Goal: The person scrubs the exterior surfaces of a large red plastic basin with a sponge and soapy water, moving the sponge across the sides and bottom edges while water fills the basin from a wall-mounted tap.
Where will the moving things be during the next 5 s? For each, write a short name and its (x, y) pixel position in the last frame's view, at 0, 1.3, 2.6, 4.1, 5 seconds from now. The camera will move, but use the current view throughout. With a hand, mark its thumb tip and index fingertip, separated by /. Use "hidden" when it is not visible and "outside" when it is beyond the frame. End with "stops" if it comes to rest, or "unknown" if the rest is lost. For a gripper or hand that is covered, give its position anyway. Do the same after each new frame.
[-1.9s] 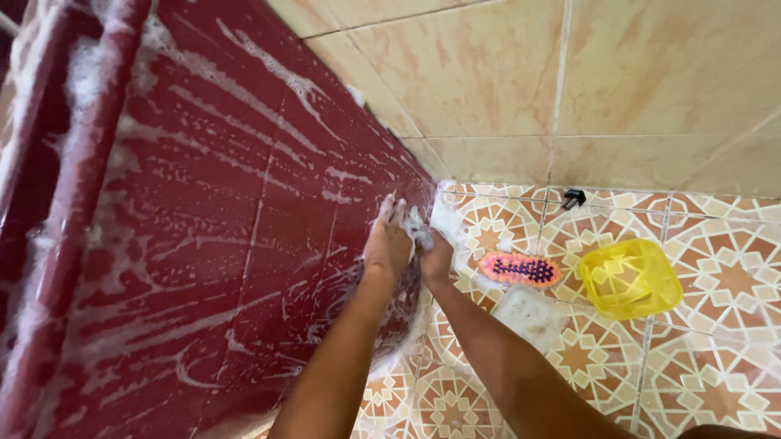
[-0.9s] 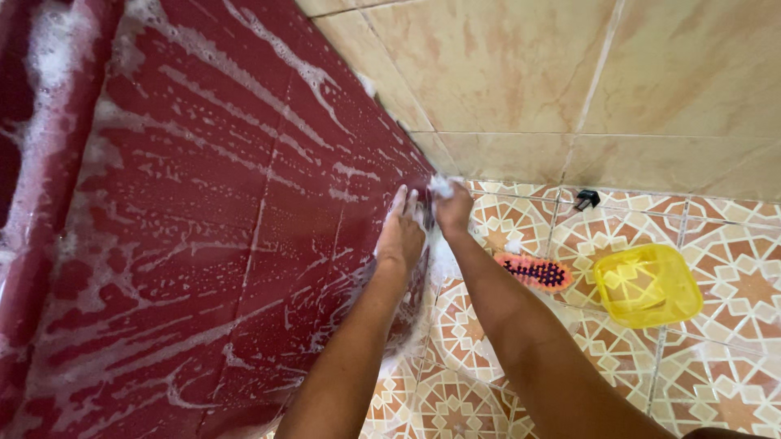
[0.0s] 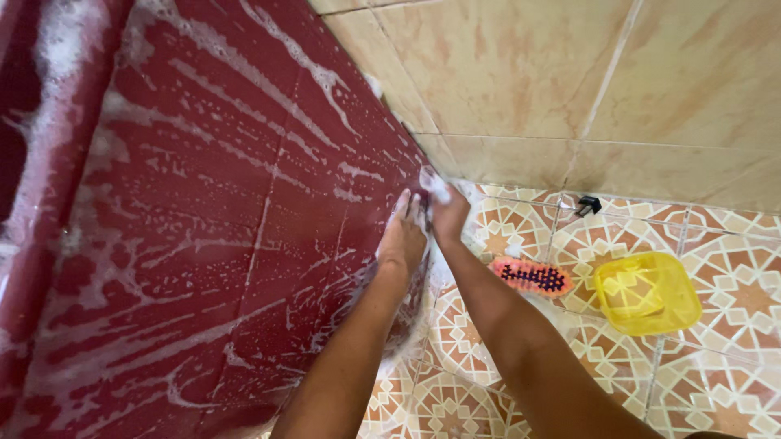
soapy yellow-green sponge: (433, 184) (427, 230) (351, 185) (3, 213) (269, 167)
left hand: (422, 240)/(423, 214) (408, 277)/(405, 256) (130, 241)/(175, 184) outside outside/(20, 303)
right hand: (434, 195)/(441, 189) (426, 231)/(432, 228) (345, 203)/(363, 170) (11, 240)/outside (262, 228)/(269, 201)

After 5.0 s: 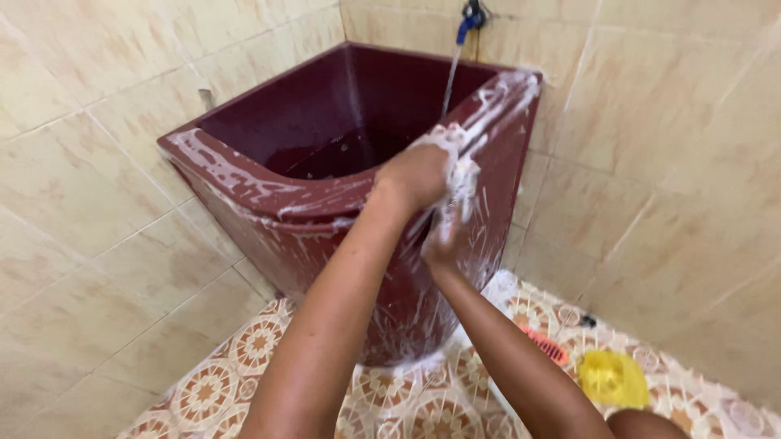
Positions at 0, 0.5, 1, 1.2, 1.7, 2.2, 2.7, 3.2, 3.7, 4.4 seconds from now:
soapy yellow-green sponge: (461, 185) (459, 277) (463, 220) (473, 263) (466, 306) (477, 255) (459, 243) (460, 321) (452, 293) (455, 285)
left hand: (461, 169)/(454, 165) (451, 241)/(464, 206) (468, 222)/(481, 191) (464, 271)/(467, 249) (461, 321)/(465, 304) (469, 248)/(484, 223) (452, 245)/(468, 222) (455, 325)/(448, 316) (451, 290)/(462, 263) (422, 294)/(422, 290)
right hand: (437, 213)/(441, 204) (453, 274)/(460, 276) (451, 244)/(455, 235) (465, 276)/(472, 266) (458, 306)/(451, 308) (463, 257)/(470, 257) (445, 266)/(455, 246) (446, 320)/(450, 322) (446, 297)/(455, 289) (451, 307)/(459, 287)

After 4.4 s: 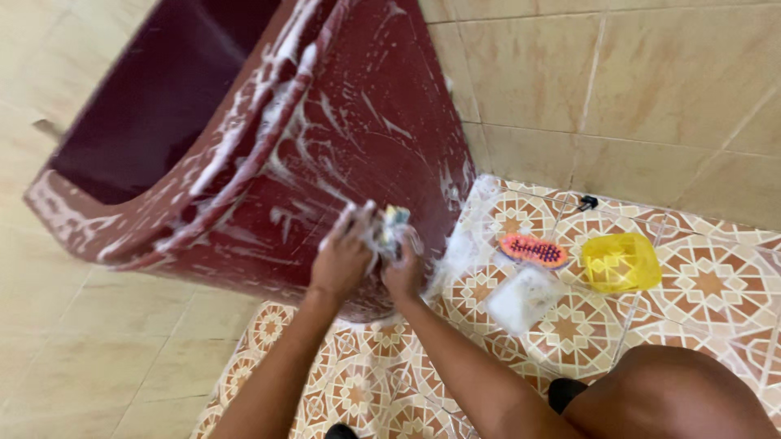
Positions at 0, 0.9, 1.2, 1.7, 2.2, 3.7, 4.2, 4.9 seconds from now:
soapy yellow-green sponge: (393, 228) (409, 247) (364, 172) (286, 183) outside (286, 7) outside (326, 164)
left hand: (348, 254)/(351, 249) (379, 270)/(385, 250) (315, 201)/(319, 158) (233, 151)/(272, 98) (294, 72)/(276, 12) (212, 149)/(222, 128) (249, 102)/(260, 90) (281, 162)/(283, 156)
right hand: (397, 252)/(397, 229) (398, 253)/(413, 241) (352, 196)/(376, 171) (279, 217)/(282, 195) (352, 13)/outside (295, 19)/(304, 17) outside (318, 183)/(313, 168)

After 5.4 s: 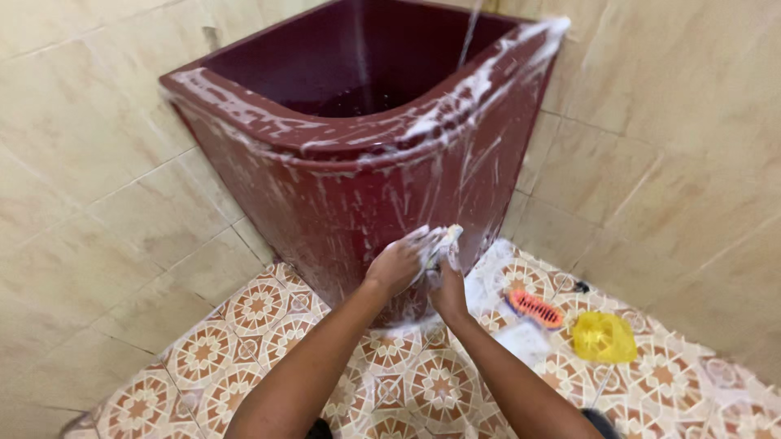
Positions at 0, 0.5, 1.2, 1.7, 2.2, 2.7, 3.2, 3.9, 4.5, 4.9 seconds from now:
soapy yellow-green sponge: (448, 244) (468, 173) (444, 303) (450, 271) (454, 161) (443, 236) (414, 208) (431, 184) (441, 163) (441, 161)
left hand: (420, 267)/(435, 243) (434, 207)/(429, 198) (435, 306)/(443, 292) (444, 252)/(461, 229) (444, 154)/(459, 135) (453, 153)/(453, 144) (451, 137)/(476, 113) (451, 132)/(450, 114) (439, 136)/(432, 133) (435, 135)/(424, 140)
right hand: (430, 278)/(434, 262) (450, 202)/(465, 183) (432, 313)/(448, 301) (438, 275)/(449, 270) (432, 181)/(456, 155) (428, 240)/(442, 232) (395, 225)/(399, 206) (419, 200)/(422, 176) (427, 182)/(425, 162) (429, 178)/(425, 161)

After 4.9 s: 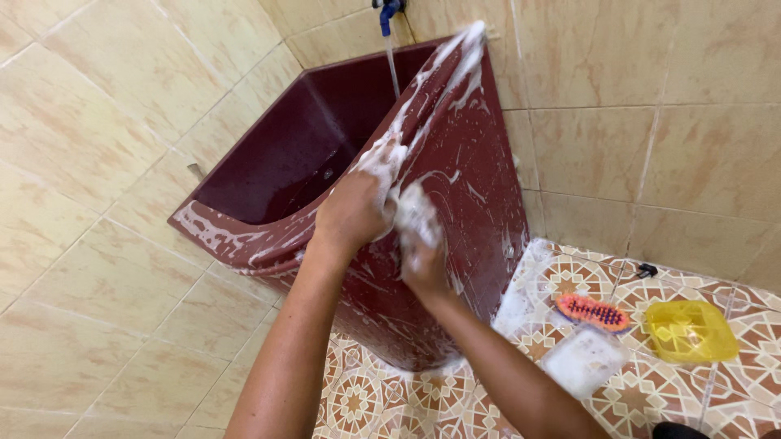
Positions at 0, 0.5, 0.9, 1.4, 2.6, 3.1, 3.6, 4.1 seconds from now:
soapy yellow-green sponge: (415, 210) (442, 167) (406, 265) (467, 257) (478, 306) (446, 264) (481, 313) (476, 303)
left hand: (386, 199)/(379, 205) (395, 193)/(392, 183) (393, 191)/(390, 185) (401, 196)/(410, 157) (448, 322)/(465, 294) (441, 266)/(457, 235) (461, 307)/(470, 286) (452, 300)/(462, 276)
right hand: (408, 231)/(399, 216) (438, 192)/(435, 177) (403, 281)/(397, 275) (455, 268)/(463, 254) (466, 308)/(470, 301) (432, 297)/(432, 272) (481, 326)/(485, 309) (468, 311)/(475, 301)

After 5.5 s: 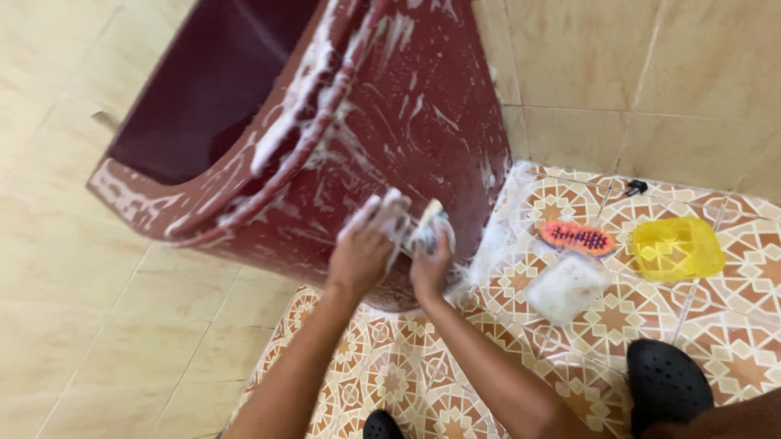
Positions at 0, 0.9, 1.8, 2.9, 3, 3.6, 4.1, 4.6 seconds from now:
soapy yellow-green sponge: (431, 226) (411, 266) (375, 222) (460, 259) (462, 264) (324, 164) (328, 265) (332, 281)
left hand: (388, 247)/(387, 232) (375, 286)/(389, 265) (272, 204)/(278, 169) (339, 193)/(323, 150) (343, 191)/(323, 148) (294, 206)/(266, 157) (311, 282)/(299, 273) (334, 288)/(319, 279)
right hand: (417, 242)/(431, 222) (404, 284)/(412, 262) (357, 240)/(373, 211) (457, 267)/(463, 254) (459, 270)/(465, 260) (304, 208)/(304, 184) (369, 265)/(352, 266) (352, 262)/(341, 262)

